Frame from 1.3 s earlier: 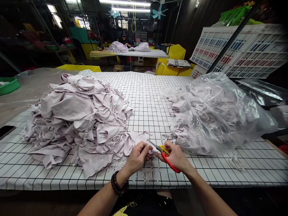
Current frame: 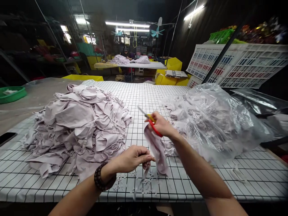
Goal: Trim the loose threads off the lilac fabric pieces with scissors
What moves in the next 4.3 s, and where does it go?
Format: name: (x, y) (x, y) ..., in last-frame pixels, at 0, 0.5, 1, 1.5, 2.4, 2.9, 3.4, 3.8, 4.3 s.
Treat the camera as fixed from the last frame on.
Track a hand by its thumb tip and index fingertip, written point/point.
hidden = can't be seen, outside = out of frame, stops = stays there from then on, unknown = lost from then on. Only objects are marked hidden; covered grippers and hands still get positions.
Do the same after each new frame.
red and yellow scissors: (150, 121) (154, 154) (161, 160) (160, 160) (161, 164) (179, 135) (169, 127) (156, 136) (158, 135)
lilac fabric piece: (156, 149) (153, 173) (153, 174) (153, 175) (152, 177) (95, 116) (76, 103) stops
lilac fabric piece: hidden hidden hidden hidden hidden (175, 148) (174, 142) (147, 145) (146, 146)
right hand: (151, 127)/(154, 121) (147, 159)/(154, 152) (158, 164)/(165, 157) (157, 163)/(164, 158) (158, 165)/(166, 162) (177, 138)/(181, 136) (166, 130)/(169, 126) (151, 141)/(157, 135) (156, 140)/(158, 134)

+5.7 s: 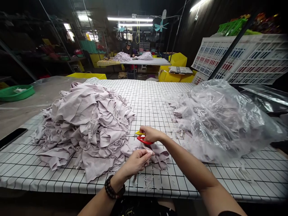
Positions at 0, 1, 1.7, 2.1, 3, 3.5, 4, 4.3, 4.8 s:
red and yellow scissors: (140, 137) (167, 156) (165, 159) (166, 160) (168, 154) (170, 158) (172, 162) (172, 166) (158, 152)
lilac fabric piece: (146, 151) (148, 145) (146, 143) (146, 144) (149, 147) (137, 141) (146, 141) (143, 139) (141, 138)
left hand: (152, 153)/(154, 157) (150, 147)/(153, 151) (151, 151)/(153, 156) (152, 152)/(154, 157) (137, 141)/(139, 145) (129, 104)/(126, 111) (159, 131)/(158, 135) (155, 153)/(159, 159) (148, 152)/(151, 155)
right hand: (144, 141)/(143, 135) (161, 161)/(169, 154) (161, 162)/(169, 156) (163, 163)/(171, 159) (165, 155)/(169, 151) unknown

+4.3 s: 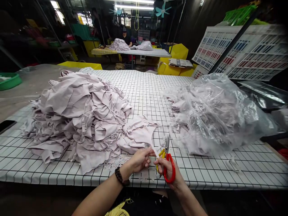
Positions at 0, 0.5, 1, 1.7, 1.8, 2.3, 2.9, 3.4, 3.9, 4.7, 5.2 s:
red and yellow scissors: (166, 159) (153, 146) (155, 144) (154, 149) (154, 149) (154, 151) (155, 152) (155, 152) (158, 153) (169, 152) (153, 149)
lilac fabric piece: (140, 133) (137, 132) (139, 131) (139, 131) (139, 131) (139, 131) (139, 131) (140, 131) (140, 131) (125, 93) (125, 103)
left hand: (151, 147)/(155, 152) (144, 145)/(147, 148) (142, 141)/(145, 144) (143, 143)/(145, 147) (143, 143)/(144, 147) (143, 143)/(144, 148) (144, 143)/(145, 149) (144, 144)/(144, 150) (144, 142)/(144, 148) (124, 83)/(123, 86) (128, 112)/(120, 118)
right hand: (158, 157)/(156, 163) (149, 145)/(155, 142) (149, 143)/(154, 141) (151, 152)/(156, 146) (151, 152)/(156, 147) (150, 153)/(156, 149) (151, 151)/(159, 150) (151, 152)/(159, 150) (152, 152)/(160, 151) (162, 149)/(168, 150) (148, 150)/(153, 147)

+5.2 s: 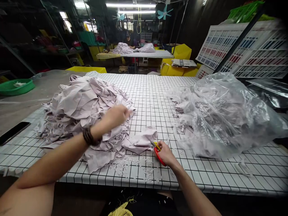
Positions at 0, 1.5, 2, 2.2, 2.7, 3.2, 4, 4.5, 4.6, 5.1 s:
red and yellow scissors: (157, 150) (159, 161) (154, 146) (154, 148) (162, 156) (160, 156) (160, 156) (161, 157) (161, 158) (167, 155)
lilac fabric piece: (142, 140) (147, 143) (140, 145) (139, 145) (142, 145) (143, 146) (144, 145) (145, 146) (145, 146) (147, 149)
left hand: (133, 113)/(125, 119) (152, 143)/(154, 141) (145, 146)/(148, 149) (144, 145)/(147, 150) (147, 145)/(150, 152) (148, 149)/(148, 156) (148, 149)/(151, 155) (149, 149)/(152, 155) (149, 149)/(152, 155) (149, 151)/(152, 159)
right hand: (153, 151)/(157, 149) (156, 161)/(160, 158) (148, 144)/(153, 141) (147, 146)/(153, 143) (159, 160)/(165, 155) (156, 159)/(163, 154) (158, 157)/(165, 154) (157, 159)/(165, 157) (157, 159)/(166, 157) (160, 156)/(167, 156)

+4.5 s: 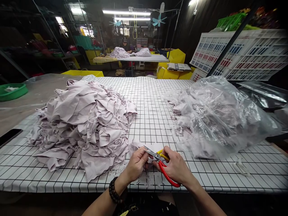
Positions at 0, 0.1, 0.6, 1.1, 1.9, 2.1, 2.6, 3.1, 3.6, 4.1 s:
red and yellow scissors: (161, 161) (161, 161) (168, 158) (163, 150) (165, 159) (161, 165) (167, 158) (160, 147) (166, 154) (161, 157)
lilac fabric piece: (145, 150) (145, 150) (147, 153) (149, 160) (144, 156) (141, 154) (145, 154) stops
left hand: (149, 153)/(152, 159) (149, 153)/(152, 158) (149, 155)/(153, 163) (134, 169)/(133, 180) (155, 165)/(160, 176) (156, 153)/(161, 163) (149, 145)/(155, 147) (151, 149)/(153, 152) (149, 147)/(151, 151) (150, 148)/(151, 154)
right hand: (157, 163)/(166, 160) (157, 162)/(166, 160) (161, 159)/(167, 159) (162, 152)/(165, 149) (163, 160)/(164, 156) (166, 162)/(163, 160) (163, 159)/(166, 154) (153, 147)/(158, 143) (160, 156)/(167, 152) (159, 160)/(165, 155)

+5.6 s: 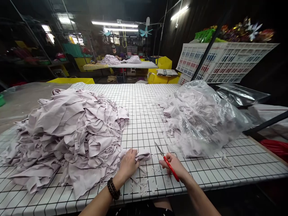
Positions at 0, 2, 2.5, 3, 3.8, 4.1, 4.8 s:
red and yellow scissors: (166, 160) hidden (221, 131) (197, 138) (155, 152) (168, 139) (155, 117)
lilac fabric piece: (140, 157) hidden hidden hidden (104, 118) (73, 97) (68, 94)
bunch of lilac fabric pieces: hidden (181, 117) (174, 137) (158, 138) (146, 143) (146, 143) (144, 146)
clear plastic bag of fabric: (202, 119) (202, 119) (210, 121) (207, 120) (198, 118) stops
left hand: (139, 160)/(139, 154) (177, 120)/(177, 118) (167, 156)/(162, 158) (156, 137)/(154, 132) (106, 120)/(107, 116) (82, 96)/(81, 94) (132, 137)/(134, 144)

